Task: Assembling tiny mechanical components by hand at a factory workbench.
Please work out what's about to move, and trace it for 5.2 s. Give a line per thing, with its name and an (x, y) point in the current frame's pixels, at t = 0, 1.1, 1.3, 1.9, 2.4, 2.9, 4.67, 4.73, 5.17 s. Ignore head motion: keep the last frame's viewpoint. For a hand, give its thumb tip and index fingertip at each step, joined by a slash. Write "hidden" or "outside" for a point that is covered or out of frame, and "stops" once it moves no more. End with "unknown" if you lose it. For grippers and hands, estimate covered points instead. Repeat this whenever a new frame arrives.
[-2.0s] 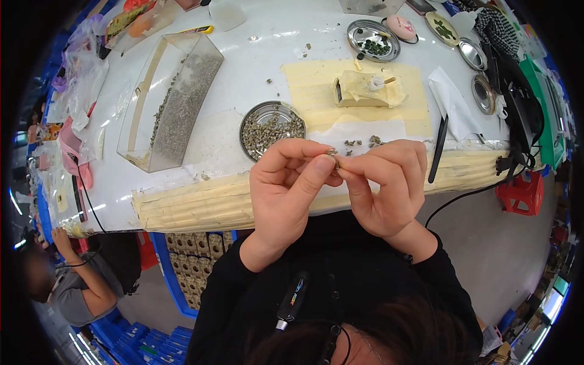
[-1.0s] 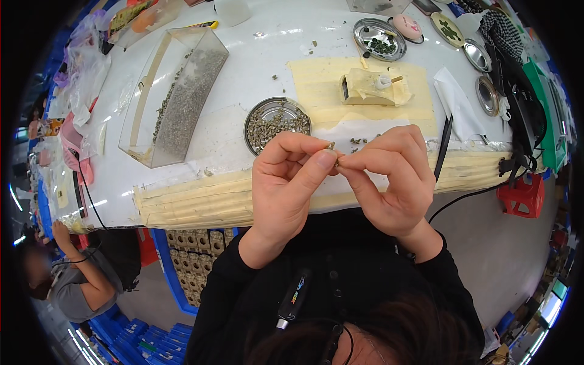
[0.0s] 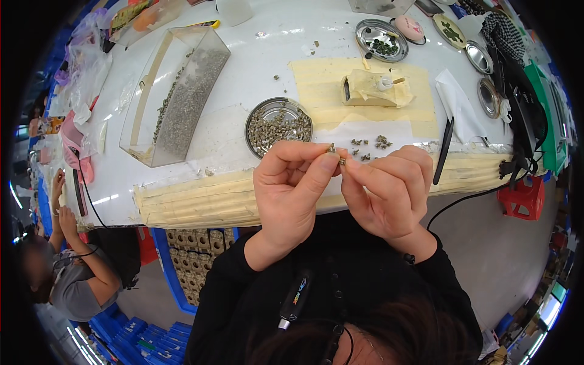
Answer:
tiny metal component: (331, 148) (331, 153) (329, 156) (326, 165) (323, 152) (336, 160) (346, 169) stops
left hand: (324, 166)/(319, 149) (327, 170)/(315, 151) (327, 172)/(316, 155) (324, 179)/(313, 163) (318, 161)/(314, 147) (325, 165)/(324, 152) (337, 173)/(335, 162) unknown

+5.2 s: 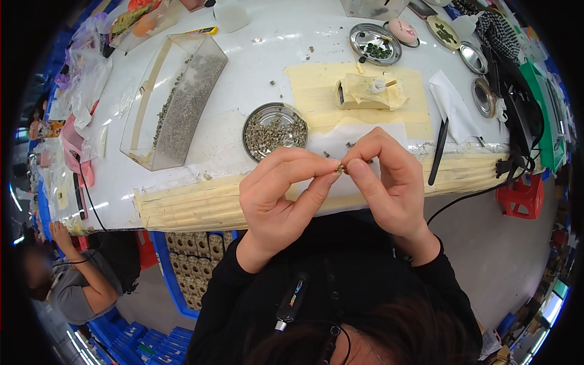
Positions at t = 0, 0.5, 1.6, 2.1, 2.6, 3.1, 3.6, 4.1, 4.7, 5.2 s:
tiny metal component: (340, 169) (333, 156) hidden (335, 161) (336, 161) (330, 160) (329, 160) (335, 164) stops
needle applicator with tan handle: (389, 84) (390, 82) (367, 155) (367, 156) (366, 157) (390, 80) stops
left hand: (332, 174)/(329, 162) (324, 162)/(321, 153) unknown
right hand: (348, 165)/(349, 163) (394, 86)/(397, 80) (384, 150)/(378, 138) (382, 153)/(377, 137) (383, 155)/(379, 139) (399, 78)/(406, 74) (343, 161)/(339, 153) (341, 162)/(337, 159) (341, 164)/(336, 167) (344, 163)/(337, 166)

